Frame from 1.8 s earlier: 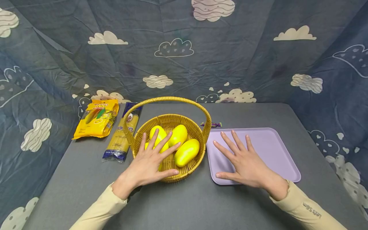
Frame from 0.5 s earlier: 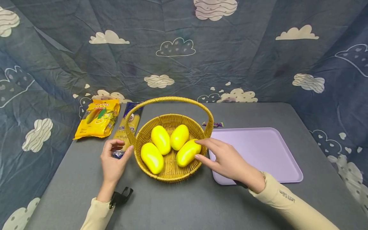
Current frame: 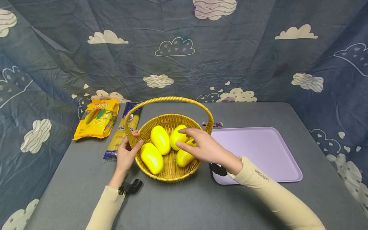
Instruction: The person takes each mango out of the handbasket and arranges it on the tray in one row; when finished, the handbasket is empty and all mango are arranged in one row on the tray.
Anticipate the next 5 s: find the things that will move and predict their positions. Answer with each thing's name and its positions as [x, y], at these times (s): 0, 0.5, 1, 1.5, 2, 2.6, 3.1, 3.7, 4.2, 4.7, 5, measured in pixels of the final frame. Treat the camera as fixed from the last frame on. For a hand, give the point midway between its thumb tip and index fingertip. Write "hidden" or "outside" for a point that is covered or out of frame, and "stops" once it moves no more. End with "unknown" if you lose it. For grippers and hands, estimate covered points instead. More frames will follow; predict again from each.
yellow mango: [178, 137] [178, 137] [178, 137] [178, 137] [177, 139] [176, 138] [176, 138] [174, 136] [171, 137] [172, 138] [174, 141]
right hand: [183, 137] [178, 130] [178, 128] [179, 128] [176, 130] [175, 132] [175, 131] [173, 128] [171, 127] [173, 128] [174, 131]

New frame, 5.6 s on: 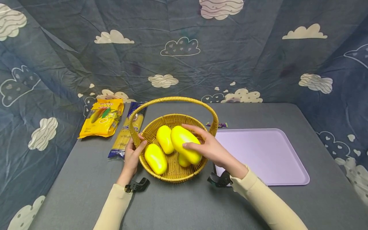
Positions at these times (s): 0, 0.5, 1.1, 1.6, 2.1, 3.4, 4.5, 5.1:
yellow mango: [186, 145] [198, 150] [220, 153] [234, 151] [231, 151] [226, 153] stops
right hand: [188, 134] [202, 141] [228, 146] [244, 145] [240, 144] [234, 146] [235, 147] [237, 147]

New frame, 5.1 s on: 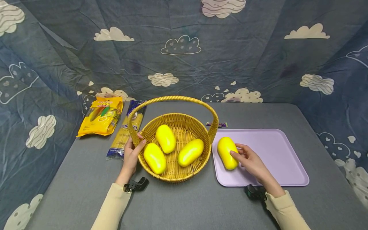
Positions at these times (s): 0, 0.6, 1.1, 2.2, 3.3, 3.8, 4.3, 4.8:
right hand: [237, 148] [244, 144] [223, 150] [191, 144] [191, 145] [189, 144] [186, 146] [183, 148]

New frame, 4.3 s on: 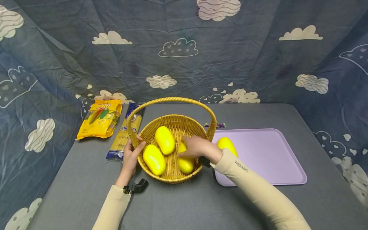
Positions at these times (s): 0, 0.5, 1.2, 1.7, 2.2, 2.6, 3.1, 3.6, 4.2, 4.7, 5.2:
yellow mango: [186, 157] [186, 158] [185, 157] [185, 154] [184, 148] [184, 145] [186, 144] [194, 147] [217, 149] [237, 143] [252, 139]
right hand: [185, 147] [182, 148] [182, 149] [181, 146] [182, 140] [181, 135] [186, 134] [198, 141] [224, 145] [248, 137] [263, 131]

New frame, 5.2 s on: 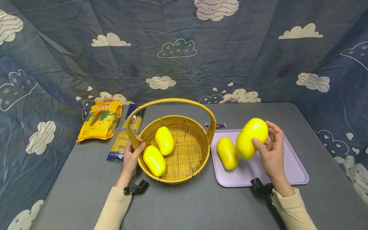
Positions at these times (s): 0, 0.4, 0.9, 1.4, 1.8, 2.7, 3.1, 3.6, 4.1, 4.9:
yellow mango: [252, 139] [256, 138] [254, 141] [250, 147] [249, 149] [248, 152] stops
right hand: [263, 131] [267, 130] [262, 132] [257, 135] [256, 137] [254, 140] [253, 140] [254, 141] [254, 142] [257, 143]

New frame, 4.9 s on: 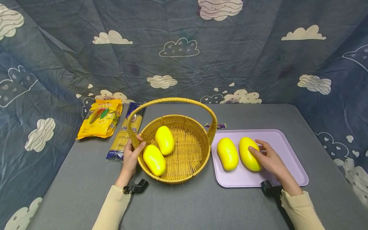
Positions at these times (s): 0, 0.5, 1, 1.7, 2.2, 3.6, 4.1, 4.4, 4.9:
right hand: [257, 144] [262, 141] [258, 142] [227, 144] [198, 142] [168, 132] stops

